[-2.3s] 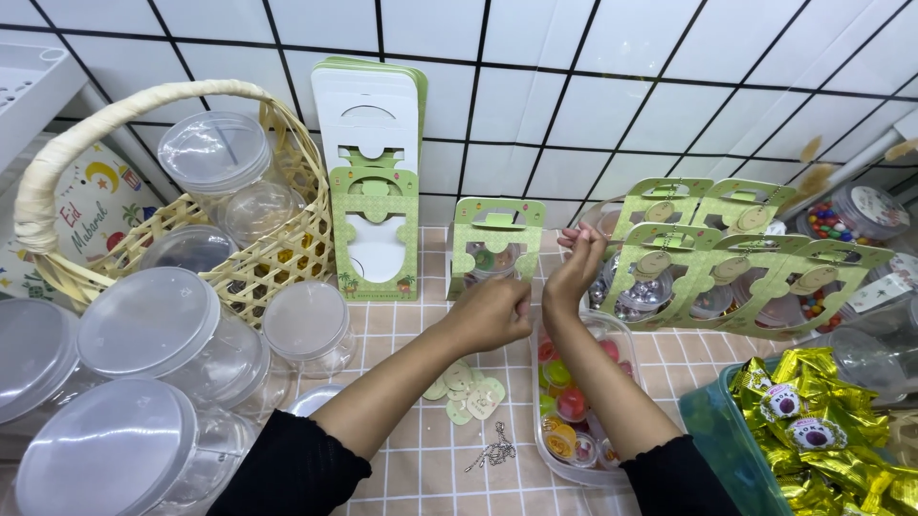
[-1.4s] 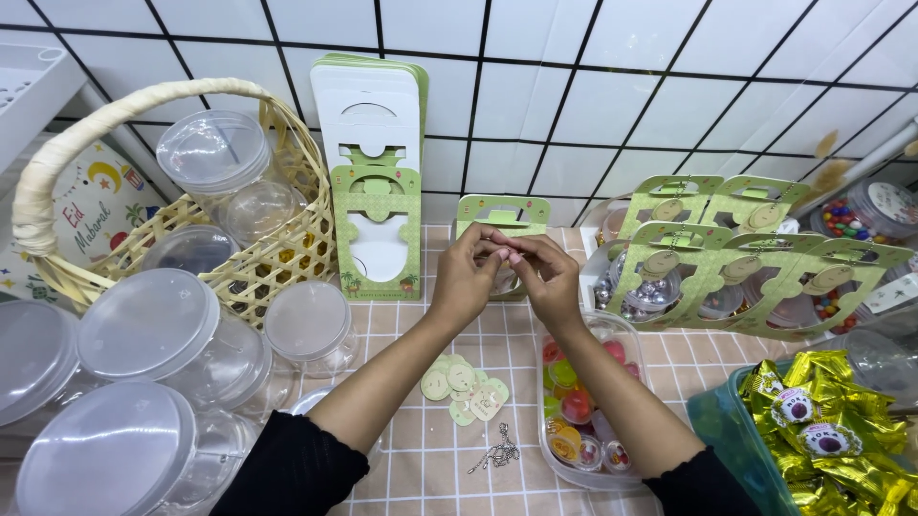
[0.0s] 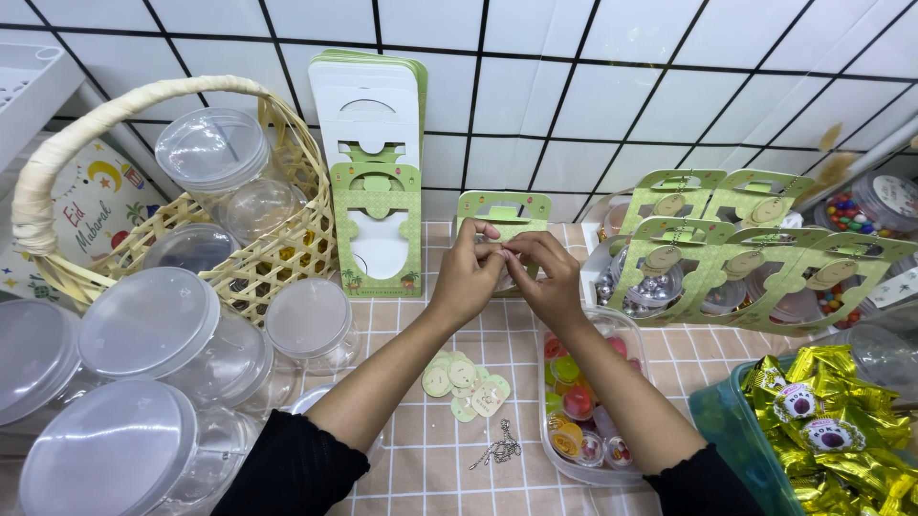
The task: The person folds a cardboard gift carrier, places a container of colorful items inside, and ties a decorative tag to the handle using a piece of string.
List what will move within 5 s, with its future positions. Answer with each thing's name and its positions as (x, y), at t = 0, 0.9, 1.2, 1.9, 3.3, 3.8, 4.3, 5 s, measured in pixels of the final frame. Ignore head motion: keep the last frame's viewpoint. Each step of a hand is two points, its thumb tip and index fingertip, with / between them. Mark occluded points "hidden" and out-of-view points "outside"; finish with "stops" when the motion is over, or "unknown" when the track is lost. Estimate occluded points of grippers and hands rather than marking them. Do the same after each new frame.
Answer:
small metal ball chain: (501, 249) (506, 250) (517, 246) (524, 242) (518, 242) (514, 242) (510, 242) (504, 249)
round cream paper tag: (462, 374) (462, 374) (462, 374) (462, 374) hidden (501, 249) (505, 252) hidden
left hand: (502, 255)/(498, 238) (507, 269)/(508, 249) (504, 274)/(505, 265) (494, 313)/(497, 313) (500, 311)/(508, 306) (493, 251)/(495, 241) (503, 254)/(506, 244) (501, 258)/(507, 245)
right hand: (504, 252)/(504, 246) (515, 244)/(514, 244) (530, 237)/(528, 235) (539, 234)/(539, 230) (526, 240)/(522, 235) (518, 242)/(514, 239) (514, 243)/(512, 236) (509, 248)/(511, 244)

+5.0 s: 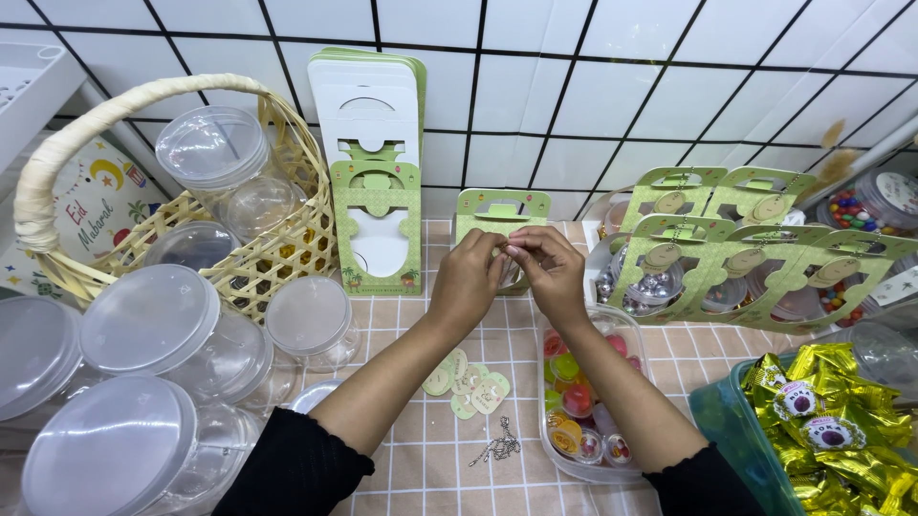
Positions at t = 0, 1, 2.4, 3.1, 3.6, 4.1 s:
round cream paper tag: hidden (489, 233) (505, 258) stops
left hand: (501, 255)/(506, 243) (488, 237)/(491, 236) (492, 254)/(503, 243) stops

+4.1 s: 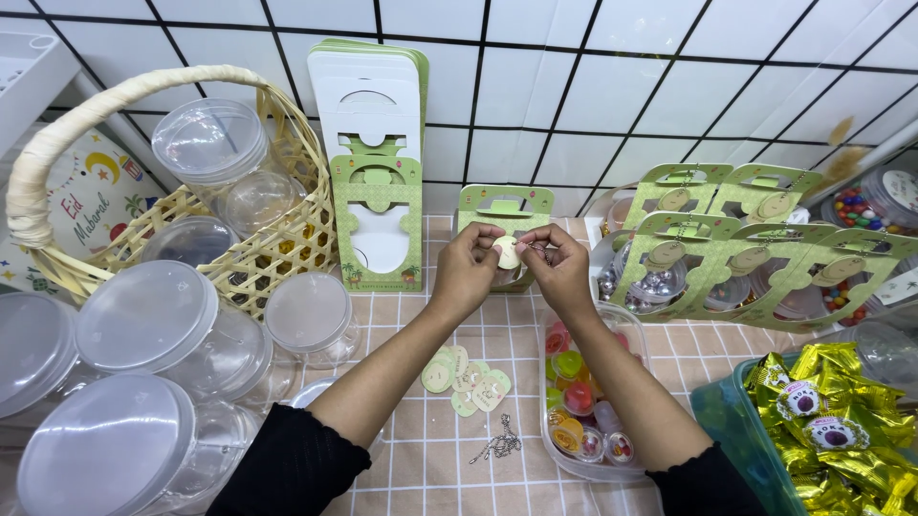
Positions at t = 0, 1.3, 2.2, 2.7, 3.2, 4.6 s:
small metal ball chain: (516, 244) (513, 251) (508, 243) (510, 246) (499, 258) (499, 259)
round cream paper tag: (506, 252) hidden hidden hidden (504, 275) (504, 277)
left hand: (496, 249)/(503, 235) (509, 254)/(505, 237) (505, 249)/(502, 236) (509, 251)/(506, 242) (459, 354)/(464, 345) (466, 364)/(471, 362)
right hand: (518, 246)/(519, 238) (509, 254)/(512, 239) (505, 256)/(505, 233) (506, 256)/(512, 225) (499, 257)/(492, 252) (501, 258)/(494, 254)

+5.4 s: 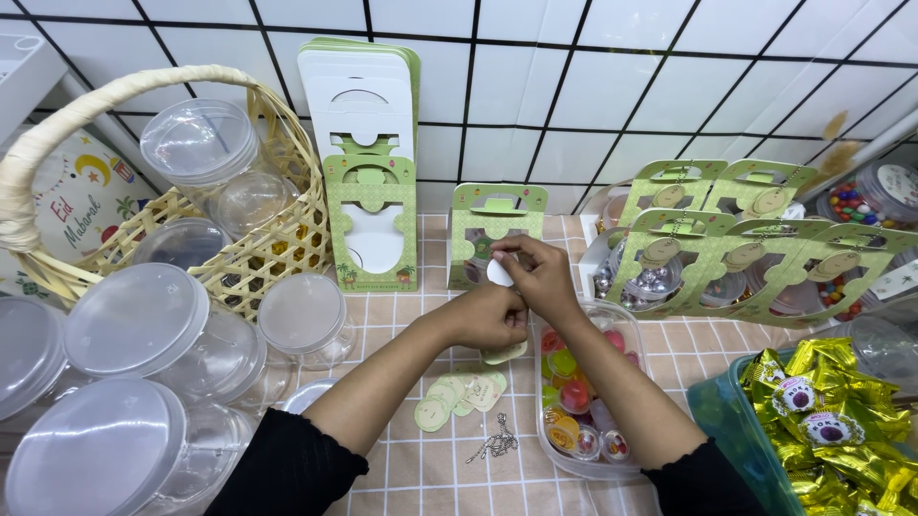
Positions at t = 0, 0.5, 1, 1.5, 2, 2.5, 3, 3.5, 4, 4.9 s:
small metal ball chain: (495, 254) (521, 232) (517, 233) (519, 232) (517, 231) (515, 231) (515, 232) (506, 240) stops
round cream paper tag: (499, 272) (520, 253) (514, 250) (514, 253) (515, 253) (519, 255) (516, 251) (504, 255) (501, 261) (511, 266)
green and cream paper tag: (503, 351) (494, 237) (490, 224) (495, 233) (498, 239) (502, 235) (511, 240) (500, 254) (498, 261) (508, 266)
left hand: (524, 333)/(512, 334) (478, 239)/(477, 231) (474, 236)/(468, 210) (483, 245)/(473, 231) (489, 249)/(482, 235) (497, 246)/(492, 234) (507, 247)/(510, 244) (497, 247)/(504, 240) (498, 252)/(498, 250) (500, 250)/(499, 248)
right hand: (495, 253)/(490, 245) (525, 231)/(523, 224) (518, 232)/(517, 227) (526, 230)/(523, 226) (520, 233)/(520, 227) (520, 232)/(520, 227) (520, 235)/(518, 226) (507, 244)/(505, 238) (503, 248)/(498, 241) (513, 244)/(508, 222)

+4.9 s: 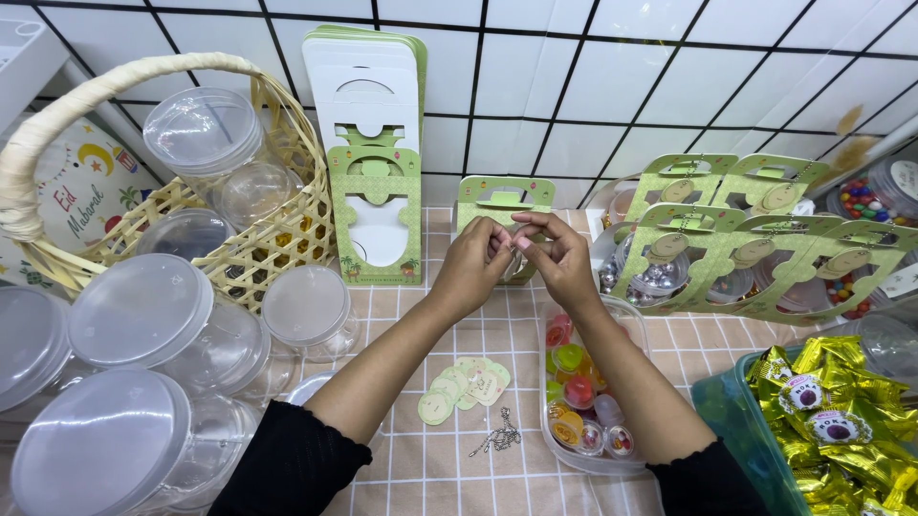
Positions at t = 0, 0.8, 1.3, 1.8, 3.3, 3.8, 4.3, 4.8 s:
small metal ball chain: (514, 241) (512, 238) (511, 237) (511, 239) (512, 182) (496, 192) (498, 192) (510, 179)
green and cream paper tag: (514, 261) hidden hidden hidden hidden hidden hidden (510, 211)
left hand: (506, 245)/(505, 243) (508, 246)/(510, 239) (518, 252)/(516, 245) (522, 257)/(517, 252) (512, 173)/(511, 181) (483, 186)/(495, 186) (486, 186)/(492, 188) (496, 169)/(502, 171)
right hand: (520, 239)/(515, 216) (513, 239)/(515, 233) (513, 237)/(513, 231) (514, 237)/(514, 231) (512, 190)/(510, 188) (499, 198)/(499, 201) (500, 199)/(501, 204) (529, 201)/(516, 196)

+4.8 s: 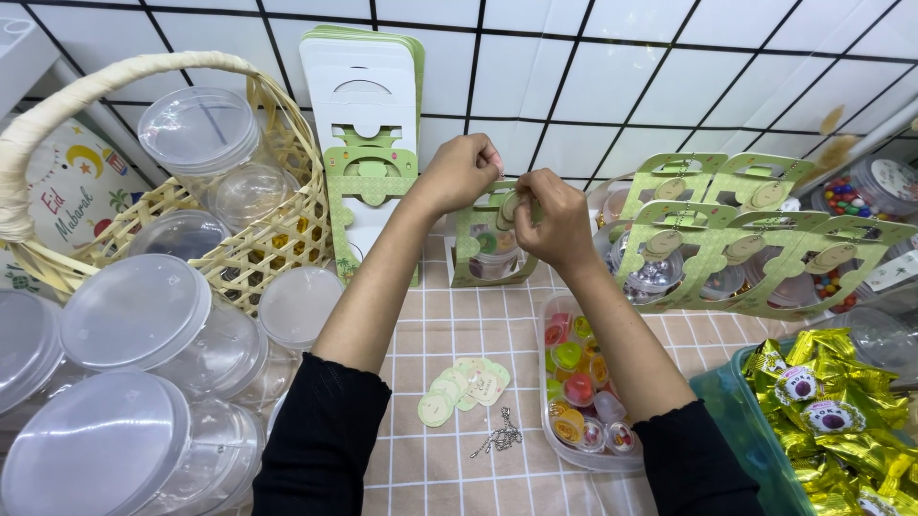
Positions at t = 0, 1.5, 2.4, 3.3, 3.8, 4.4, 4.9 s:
left hand: (493, 168)/(499, 170) (505, 158)/(512, 153) (510, 169)/(521, 142) (515, 169)/(523, 155) (514, 172)/(521, 159) (511, 165)/(520, 164) (512, 163)/(519, 163)
right hand: (526, 199)/(514, 194) (516, 192)/(518, 177) (527, 171)/(526, 162) (522, 173)/(526, 171) stops

